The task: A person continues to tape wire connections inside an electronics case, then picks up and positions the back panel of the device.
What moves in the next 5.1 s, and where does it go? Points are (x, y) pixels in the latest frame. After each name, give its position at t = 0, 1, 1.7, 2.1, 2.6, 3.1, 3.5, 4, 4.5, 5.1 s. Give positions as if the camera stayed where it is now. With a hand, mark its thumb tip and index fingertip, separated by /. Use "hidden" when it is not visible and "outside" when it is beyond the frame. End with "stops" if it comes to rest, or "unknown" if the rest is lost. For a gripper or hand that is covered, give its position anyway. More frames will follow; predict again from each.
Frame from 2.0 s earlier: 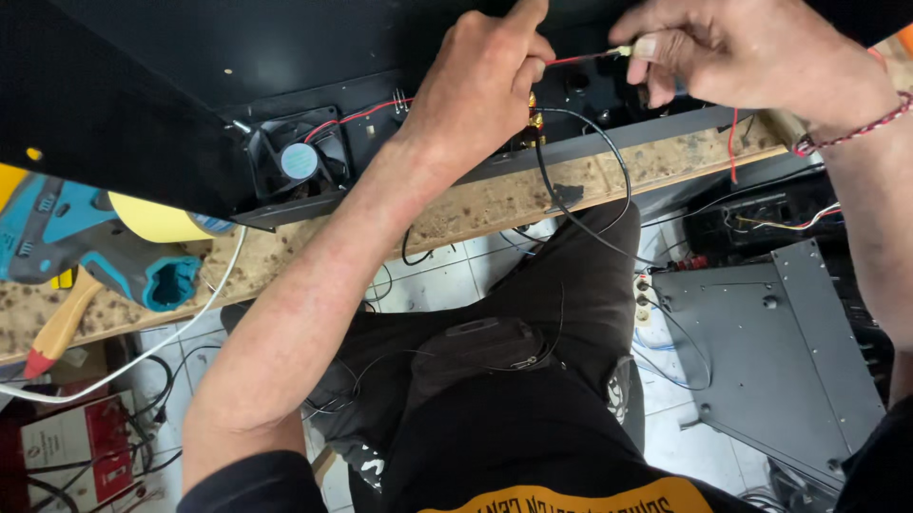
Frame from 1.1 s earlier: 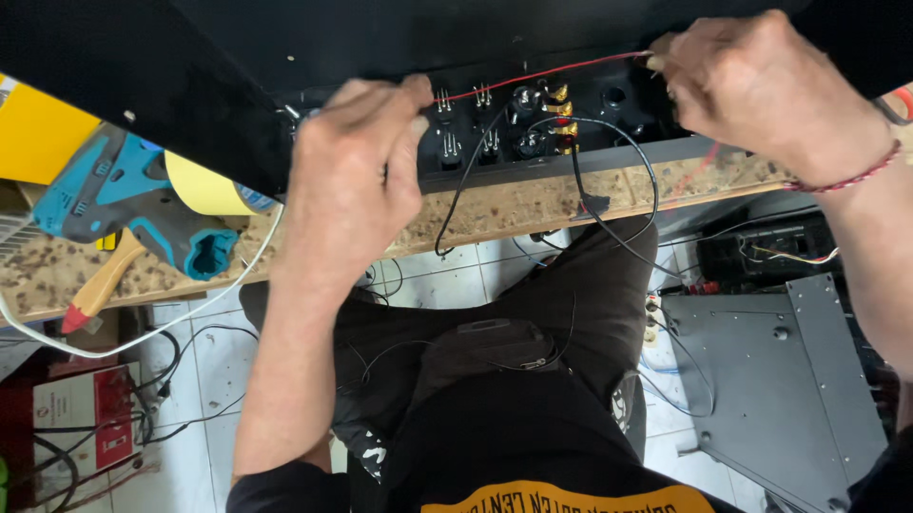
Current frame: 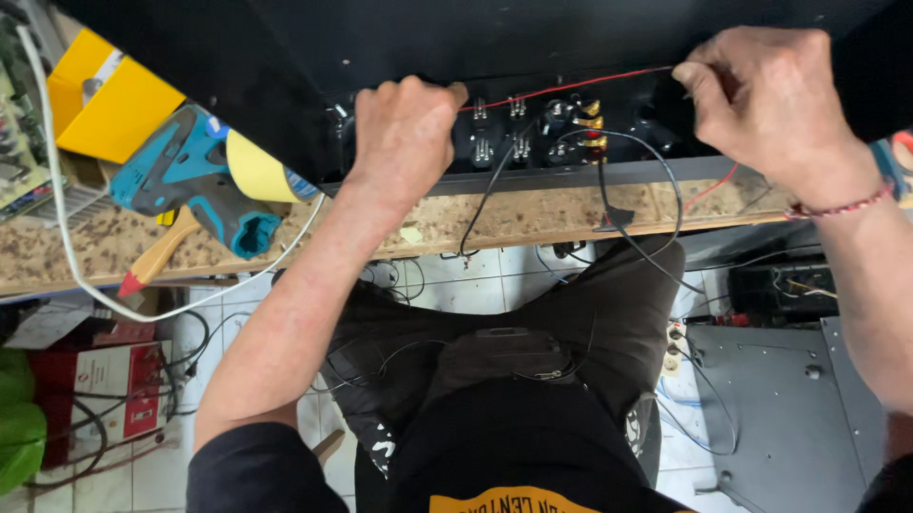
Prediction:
red and black fan wire: (642, 71) (686, 79) (559, 105) (650, 112) (650, 112) (650, 112) (660, 123) (675, 103) (678, 92) (669, 97)
small strip of masking tape: hidden hidden hidden hidden hidden hidden (797, 133) (704, 103) (728, 77) (718, 79)
left hand: (423, 128)/(454, 104) (665, 99)/(658, 82) (697, 86)/(697, 86) (299, 158)/(341, 186) (264, 248)/(264, 224) (610, 138)/(623, 124) (638, 121)/(682, 82) (650, 100)/(667, 87) (645, 94)/(671, 93) (647, 97)/(664, 94)
right hand: (686, 66)/(694, 79) (741, 80)/(701, 67) (741, 77)/(744, 93) unknown

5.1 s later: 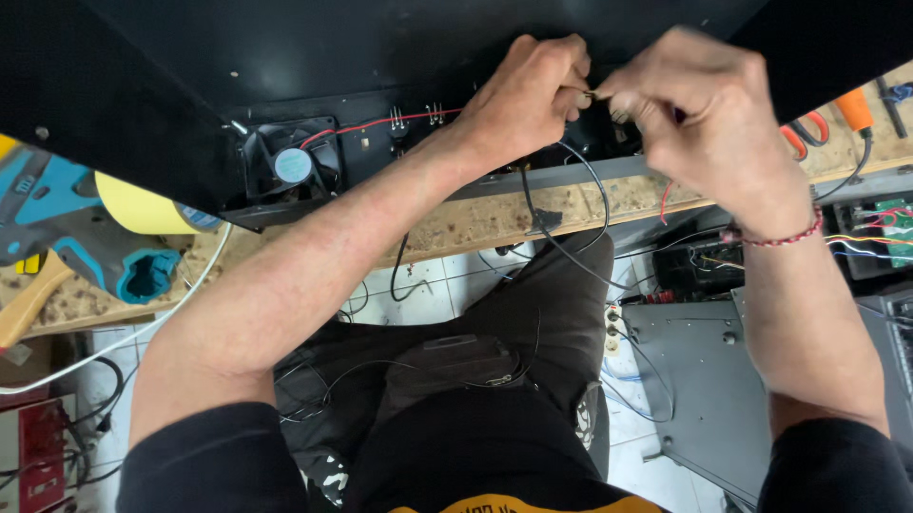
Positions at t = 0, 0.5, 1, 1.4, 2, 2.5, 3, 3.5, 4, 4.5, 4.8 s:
small strip of masking tape: (629, 76) (621, 77) (595, 94) (576, 106) (590, 107) (592, 109) (592, 115) (584, 119) (597, 94) (598, 104) (601, 104)
left hand: (566, 95)/(582, 92) (567, 103)/(574, 94) (550, 96)/(571, 84) (552, 98)/(572, 88) (563, 100)/(577, 86) (566, 103)/(572, 87) (556, 114)/(576, 82) (565, 103)/(576, 76) (566, 108)/(578, 78) (579, 112)/(582, 68) (568, 96)/(597, 40)
right hand: (631, 79)/(612, 87) (627, 66)/(623, 84) (611, 100)/(596, 105) (607, 97)/(609, 104) (614, 109)/(592, 69) (603, 126)/(592, 80) (614, 117)/(594, 78) (579, 112)/(579, 72) (598, 94)/(597, 76) (592, 87)/(606, 77) (600, 87)/(613, 74)

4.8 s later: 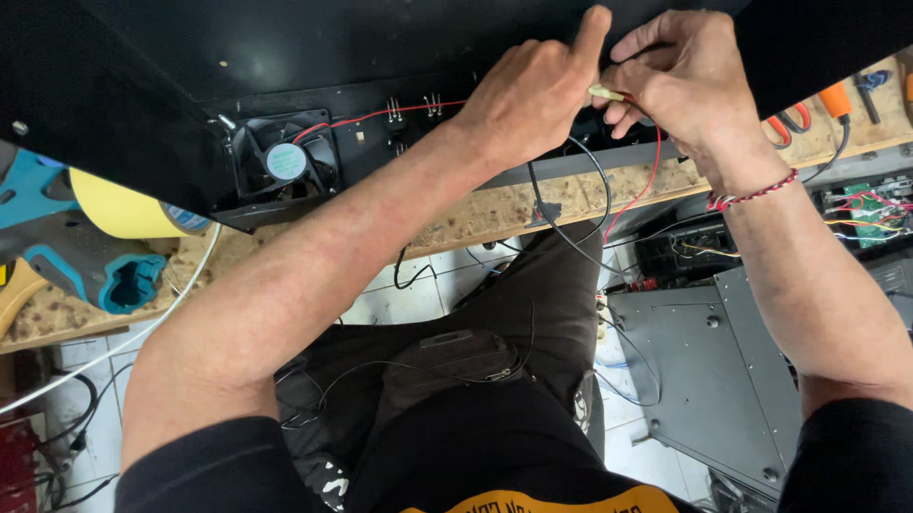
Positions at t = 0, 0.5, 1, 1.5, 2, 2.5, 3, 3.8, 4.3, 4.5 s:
left hand: (569, 86)/(599, 28) (573, 83)/(606, 16) (591, 78)/(596, 42) (561, 89)/(600, 14) (557, 85)/outside (569, 86)/(597, 23) (573, 88)/(591, 4) (580, 91)/outside (576, 87)/outside (574, 81)/(593, 9)
right hand: (602, 75)/(615, 62) (639, 93)/(640, 56) (644, 92)/(645, 45) (638, 78)/(626, 66) (628, 50)/(612, 61) (610, 80)/(612, 84) (613, 85)/(613, 98) (604, 94)/(603, 70) (600, 101)/(603, 87) (615, 93)/(626, 99)

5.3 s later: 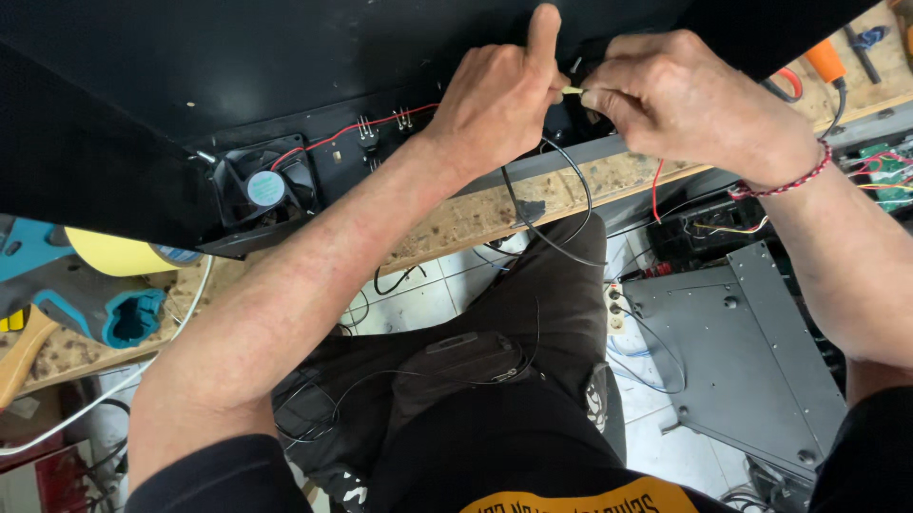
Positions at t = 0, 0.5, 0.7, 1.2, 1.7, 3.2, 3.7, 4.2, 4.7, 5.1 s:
red and black fan wire: (565, 90) (555, 89) (553, 91) (553, 85) (556, 90) (554, 49) (540, 58) (541, 60) (546, 62) (536, 64)
small strip of masking tape: (572, 90) (567, 88) (565, 87) (561, 85) (565, 89) (558, 60) (545, 59) (547, 62) (544, 64) (542, 66)
left hand: (549, 88)/(552, 46) (540, 87)/(543, 45) (542, 91)/(547, 25) (544, 92)/(546, 23) (546, 97)/(540, 44) (552, 39)/(548, 49) (534, 40)/(534, 48) (529, 45)/(534, 41) (521, 22)/(524, 32) (482, 15)/(484, 49)
right hand: (594, 91)/(595, 105) (589, 84)/(593, 92) (578, 92)/(595, 99) (573, 83)/(572, 85) (598, 90)/(584, 110) (590, 53)/(581, 60) (556, 68)/(569, 78) (549, 67)/(566, 96) (543, 68)/(552, 85) (533, 81)/(540, 59)

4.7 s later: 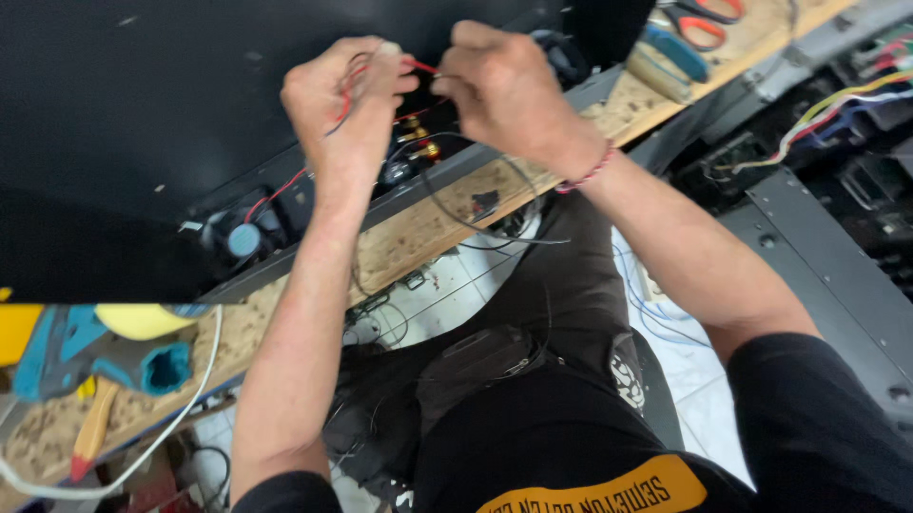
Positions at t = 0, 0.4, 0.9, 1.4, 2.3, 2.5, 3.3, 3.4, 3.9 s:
red and black fan wire: (432, 73) (417, 79) (413, 94) (402, 101) (408, 120) (408, 120) (441, 110) stops
small strip of masking tape: (430, 75) (423, 79) hidden hidden hidden hidden (443, 111) (444, 113) (440, 105)
left hand: (389, 48)/(400, 54) (341, 56)/(353, 83) (255, 192)/(264, 164) (301, 216)/(297, 199) (307, 213)/(293, 247) (312, 209)/(296, 233) (313, 188)/(311, 165) (375, 185)/(362, 154) (403, 172)/(414, 158)
right hand: (436, 77)/(450, 90) (434, 90)/(430, 70) (440, 73)/(449, 72) (435, 69)/(452, 80) (432, 121)/(440, 111) (427, 119)/(423, 114) (479, 68)/(451, 74) (465, 87)/(449, 89) (475, 87)/(468, 84)

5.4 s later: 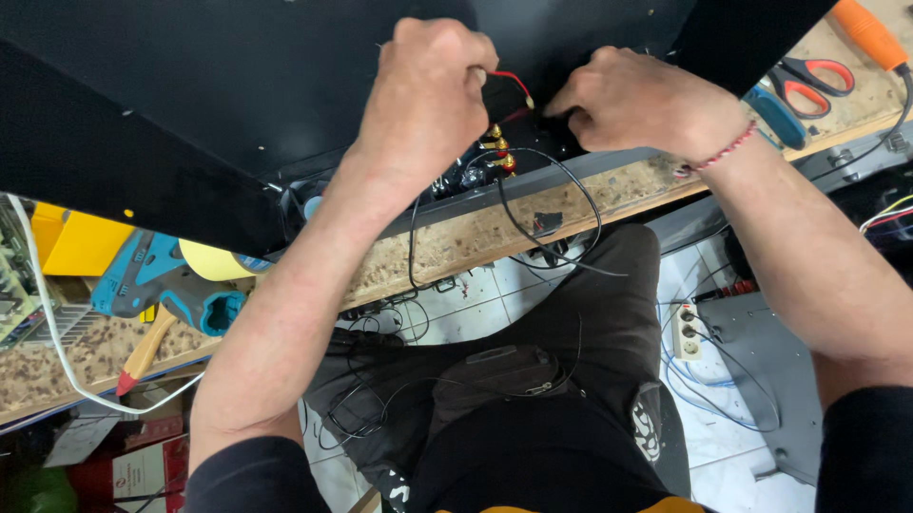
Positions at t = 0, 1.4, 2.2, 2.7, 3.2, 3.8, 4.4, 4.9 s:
red and black fan wire: (526, 105) (528, 107) (510, 121) (519, 138) stops
yellow masking tape roll: (221, 261) (221, 261) (221, 261) (217, 242) (202, 326) (432, 368) (452, 334) (467, 352)
small strip of masking tape: (529, 103) (530, 103) (510, 118) (523, 142) stops
right hand: (582, 114)/(547, 120) (574, 116)/(528, 118) (594, 114)/(552, 114) unknown

